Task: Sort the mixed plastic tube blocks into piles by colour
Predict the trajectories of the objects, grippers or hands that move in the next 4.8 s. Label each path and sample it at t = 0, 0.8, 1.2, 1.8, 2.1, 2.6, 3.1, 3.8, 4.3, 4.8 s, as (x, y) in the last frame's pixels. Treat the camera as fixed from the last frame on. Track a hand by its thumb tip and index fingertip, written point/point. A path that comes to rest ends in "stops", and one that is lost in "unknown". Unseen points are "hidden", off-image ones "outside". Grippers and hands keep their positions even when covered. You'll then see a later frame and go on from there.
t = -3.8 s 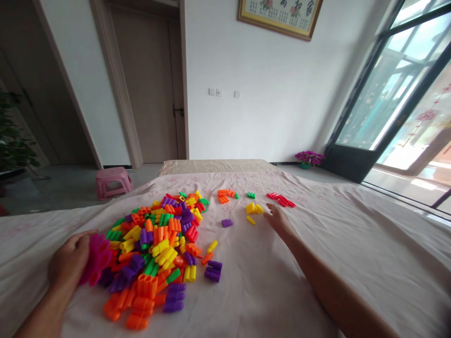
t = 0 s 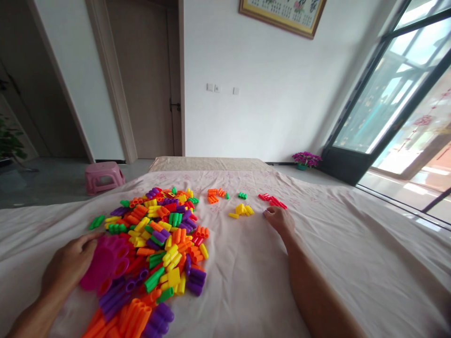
orange tube block: (202, 232) (202, 232) (202, 232) (203, 229) (211, 220) (212, 199) stops
red tube block: (198, 241) (198, 241) (198, 241) (198, 241) (198, 241) (198, 241) (198, 241) (201, 225) (266, 198) (263, 199)
right hand: (267, 211)/(267, 211) (233, 204)/(233, 196) (229, 195)/(229, 197) (204, 235)/(200, 227) (212, 222)/(209, 214) (222, 211)/(218, 204) (212, 220)/(207, 218) (205, 227)/(202, 223) (272, 201)/(272, 196) (244, 203)/(238, 200)

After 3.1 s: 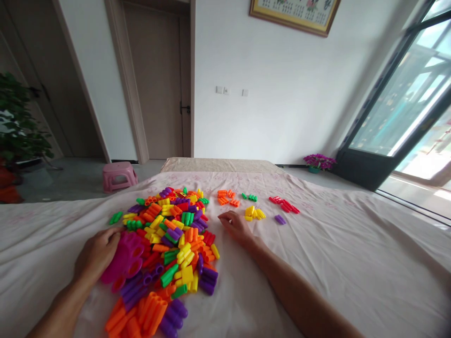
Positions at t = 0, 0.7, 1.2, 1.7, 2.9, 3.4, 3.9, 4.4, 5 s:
red tube block: (209, 238) (212, 225) (278, 201) stops
orange tube block: (207, 253) (207, 253) (207, 253) (207, 253) (227, 212) (234, 204) stops
single yellow tube block: (215, 251) (215, 251) (215, 251) (215, 251) (215, 251) (215, 251) (220, 242) (260, 213) (259, 216)
right hand: (223, 221)/(218, 218) (216, 227)/(214, 223) (284, 204)/(284, 199) (255, 206)/(250, 202) (226, 215)/(228, 213) (228, 217)/(226, 211) (221, 247)/(216, 242) (260, 203)/(259, 200) (252, 204)/(248, 202)

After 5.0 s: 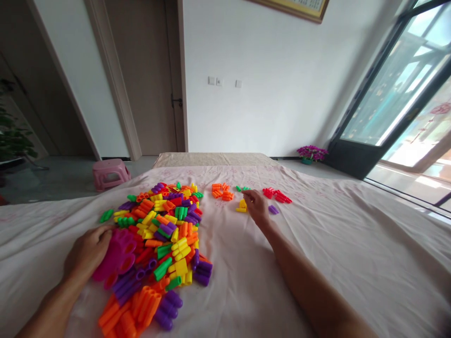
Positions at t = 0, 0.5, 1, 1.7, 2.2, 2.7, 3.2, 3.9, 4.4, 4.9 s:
small orange tube block: hidden (194, 232) (196, 230) (207, 196) (207, 196) (207, 196) (210, 194) stops
orange tube block: (185, 229) (185, 229) (185, 229) (185, 229) (183, 227) (217, 190) stops
red tube block: hidden (198, 212) (198, 212) (198, 212) (198, 212) (198, 212) (198, 212) (199, 212) (249, 181) (278, 195)
right hand: (245, 196)/(241, 194) (196, 239)/(196, 232) (202, 228)/(203, 227) (216, 212)/(213, 208) (186, 236)/(189, 225) (215, 194)/(216, 195) (213, 206)/(203, 197) (201, 212)/(204, 212) (249, 184)/(250, 186) (279, 194)/(279, 192)

